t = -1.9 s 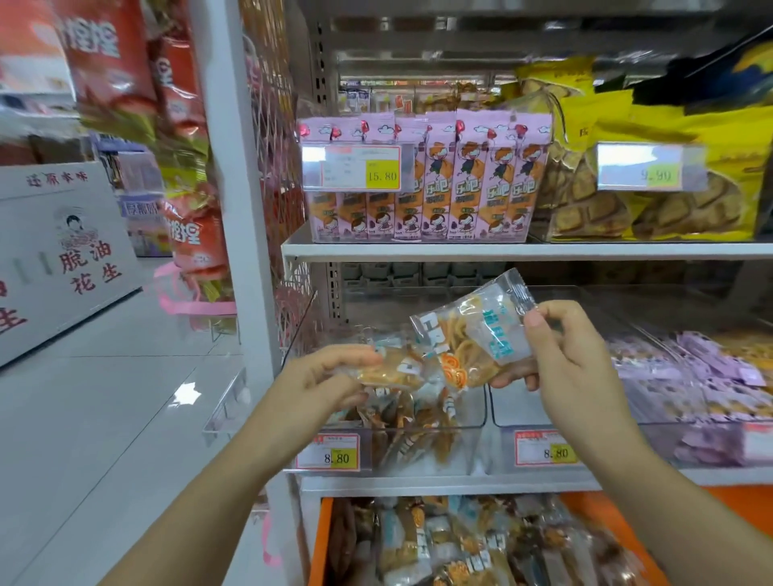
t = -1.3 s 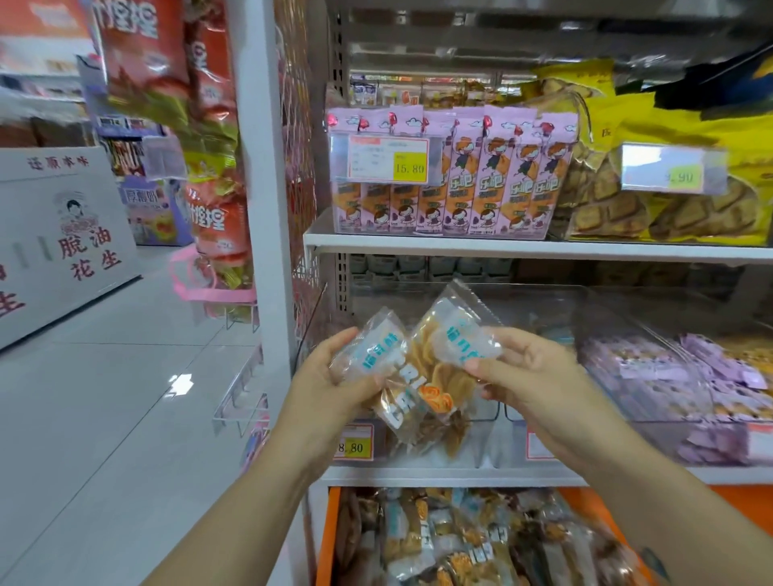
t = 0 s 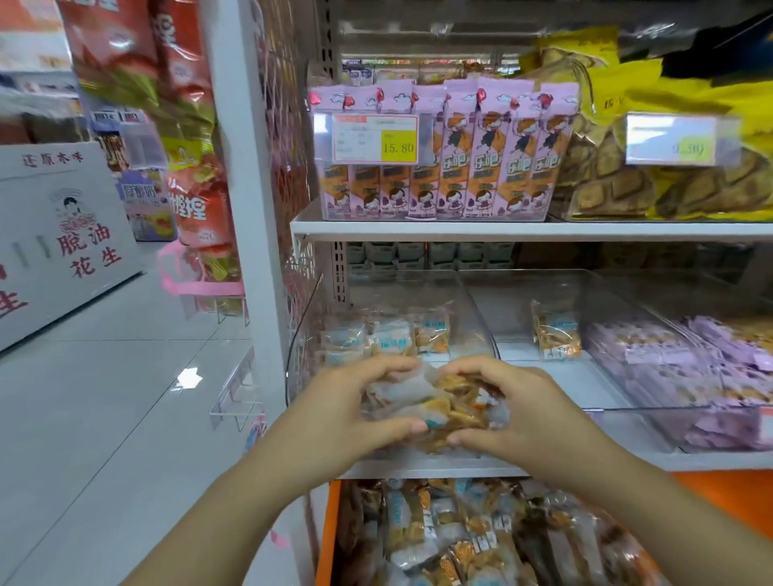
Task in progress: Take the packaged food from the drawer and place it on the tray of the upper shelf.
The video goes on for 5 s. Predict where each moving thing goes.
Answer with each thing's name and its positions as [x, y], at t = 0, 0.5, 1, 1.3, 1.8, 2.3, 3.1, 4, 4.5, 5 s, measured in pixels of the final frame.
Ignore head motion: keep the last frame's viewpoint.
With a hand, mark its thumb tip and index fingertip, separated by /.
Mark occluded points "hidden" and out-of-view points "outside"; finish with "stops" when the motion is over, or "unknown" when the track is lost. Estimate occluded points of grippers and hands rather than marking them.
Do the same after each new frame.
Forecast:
clear snack packet with teal label: [417, 399] [438, 294] [428, 327] [435, 332] [437, 338] [436, 343] hidden hidden hidden hidden
clear snack packet with teal label: [441, 405] [446, 304] [433, 331] [439, 335] [441, 341] [439, 345] [433, 331] stops
clear snack packet with teal label: hidden hidden hidden hidden hidden hidden [452, 380] [459, 311] [488, 318] [434, 350]
clear snack packet with teal label: hidden hidden hidden hidden hidden hidden hidden [432, 340] [398, 338] [398, 356]
left hand: [437, 427]/[435, 352] [419, 310]/[429, 286] [418, 333]/[417, 306] [420, 330]/[424, 318] [434, 342]/[443, 294] [416, 338]/[431, 307] [448, 378]/[461, 374] [422, 333]/[418, 308] [388, 340]/[389, 331] [404, 338]/[422, 347]
right hand: [440, 441]/[434, 382] [478, 336]/[482, 284] [484, 337]/[476, 310] [483, 335]/[476, 309] [480, 336]/[475, 308] [480, 337]/[477, 308] [478, 334]/[469, 324] [468, 338]/[467, 322] [492, 334]/[498, 317] [451, 339]/[458, 322]

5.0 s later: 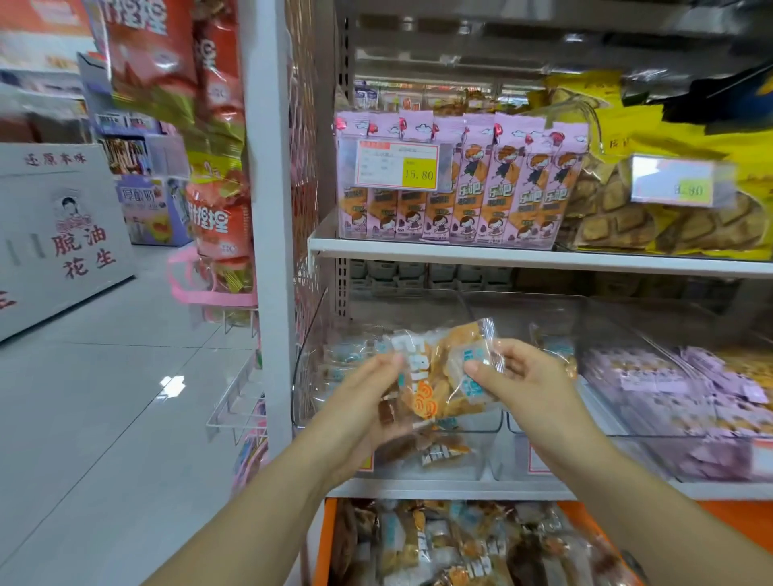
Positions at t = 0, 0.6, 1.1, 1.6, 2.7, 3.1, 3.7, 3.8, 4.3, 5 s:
clear snack packet with teal label: [449, 371] [481, 407] [468, 380] [449, 356] [452, 372] [457, 373] [451, 372] [451, 372] [457, 372] [454, 378]
clear snack packet with teal label: [408, 375] [462, 415] [451, 395] [439, 357] [441, 371] [444, 372] hidden hidden hidden hidden
left hand: [415, 356]/[431, 366] [478, 455]/[480, 414] [456, 403]/[476, 337] [441, 360]/[445, 337] [436, 371]/[420, 341] [443, 360]/[425, 335] [452, 410]/[432, 423] [450, 415]/[436, 425] [443, 382]/[446, 363] [441, 398]/[436, 355]
right hand: [461, 360]/[467, 343] [523, 437]/[474, 400] [447, 396]/[444, 357] [470, 381]/[468, 342] [471, 389]/[466, 356] stops

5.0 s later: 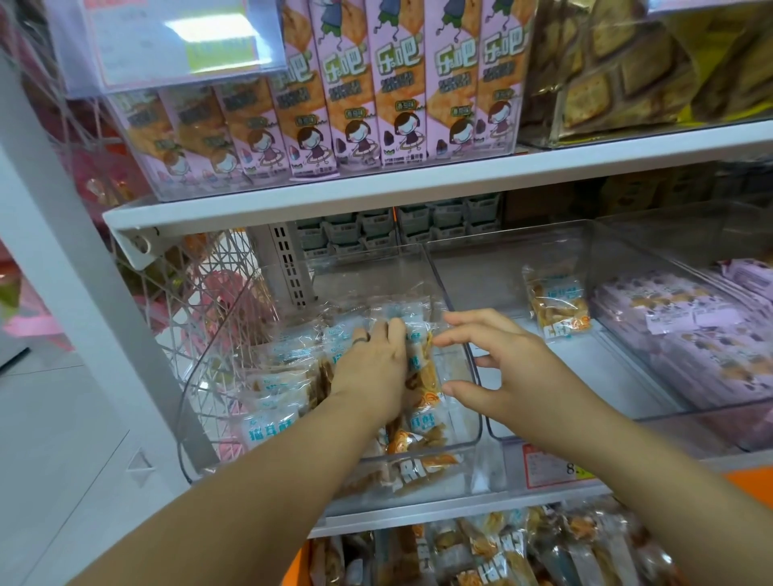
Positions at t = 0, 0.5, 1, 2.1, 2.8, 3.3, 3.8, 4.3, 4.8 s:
clear snack packet with teal label: [417, 366] [416, 366] [419, 361] [412, 358] [355, 363] hidden hidden hidden hidden
clear snack packet with teal label: hidden hidden hidden hidden [352, 422] [310, 374] [373, 323] [289, 380] [229, 353]
clear snack packet with teal label: hidden hidden hidden hidden hidden [284, 356] [266, 349] [273, 379] [214, 352]
left hand: [415, 386]/[400, 333] [415, 368]/[403, 331] [420, 359]/[398, 315] [401, 358]/[384, 304] [284, 387]/[292, 370] [260, 355]/[281, 322] [260, 365]/[263, 346] [250, 359]/[316, 344] [232, 346]/[197, 326]
right hand: [435, 382]/[420, 340] [438, 384]/[426, 336] [436, 392]/[429, 329] [432, 392]/[420, 339] [349, 440]/[368, 397] [324, 380]/[318, 318] [390, 337]/[421, 292] [314, 427]/[284, 393] [387, 385]/[373, 376]

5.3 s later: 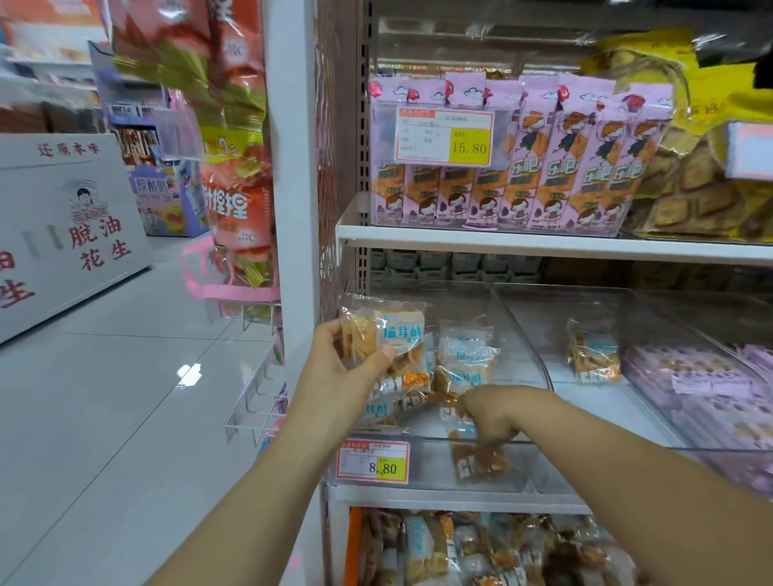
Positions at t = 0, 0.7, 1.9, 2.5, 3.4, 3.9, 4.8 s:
clear snack packet with teal label: [386, 348] [388, 349] [392, 357] [478, 406] [476, 422] stops
clear snack packet with teal label: [377, 344] [379, 345] [382, 353] [475, 396] [480, 403] [478, 396] [477, 398]
clear snack packet with teal label: [477, 449] [462, 388] [464, 391] hidden hidden hidden hidden
left hand: [392, 345]/[365, 320] [392, 347]/[366, 322] [394, 357]/[369, 333] [465, 411]/[457, 386] [488, 433]/[475, 375] [486, 423]/[470, 371] [485, 425]/[449, 331]
right hand: [477, 468]/[467, 419] [476, 393]/[467, 373] [469, 385]/[463, 352] [526, 374]/[521, 342] [532, 375]/[522, 349] [532, 375]/[525, 350] [533, 376]/[530, 351]

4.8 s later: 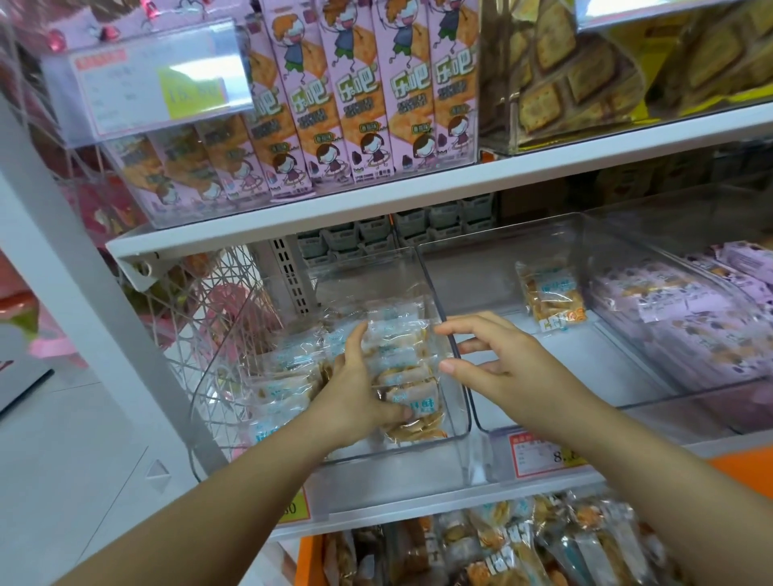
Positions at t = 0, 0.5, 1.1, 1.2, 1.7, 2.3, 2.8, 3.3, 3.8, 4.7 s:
left hand: [416, 417]/[365, 317] [399, 413]/[369, 319] [409, 409]/[414, 354] [407, 404]/[410, 350] [413, 403]/[375, 327] [425, 401]/[386, 371] [421, 394]/[388, 373] [383, 436]/[398, 397] outside outside
right hand: [436, 359]/[427, 330] [436, 359]/[429, 332] [436, 360]/[427, 329] [435, 359]/[427, 329] [435, 358]/[428, 332] [435, 358]/[427, 330] [435, 358]/[423, 330] [472, 454]/[456, 447] outside outside

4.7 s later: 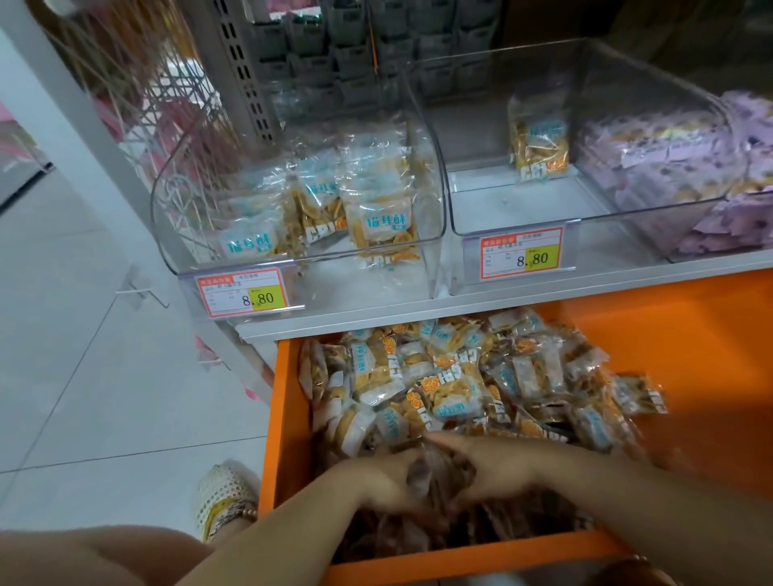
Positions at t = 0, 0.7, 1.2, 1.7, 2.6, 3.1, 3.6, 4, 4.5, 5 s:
clear snack packet with teal label: hidden [423, 509] [437, 463] [593, 102] [544, 116] [622, 77] [657, 65] [611, 105] [665, 70] [433, 207]
clear snack packet with teal label: hidden [474, 502] [491, 465] [701, 77] [734, 63] [756, 52] [753, 69] [721, 65] [691, 70] [454, 213]
small bunch of clear snack packets: [437, 481] [445, 509] [472, 486] hidden hidden hidden hidden hidden hidden hidden
left hand: [446, 521]/[427, 449] [424, 506]/[432, 465] [451, 468]/[451, 410] [587, 143]/[641, 5] [578, 66]/[536, 76] [731, 44]/outside [734, 37]/[688, 49] [619, 57]/[646, 50] [717, 23]/[676, 24] [471, 207]/[457, 156]
right hand: [446, 503]/[420, 429] [467, 493]/[455, 491] [496, 448]/[479, 435] [655, 140]/[687, 93] [726, 92]/outside [770, 77]/outside [772, 79]/outside [753, 92]/outside [676, 152]/outside [428, 256]/[424, 48]

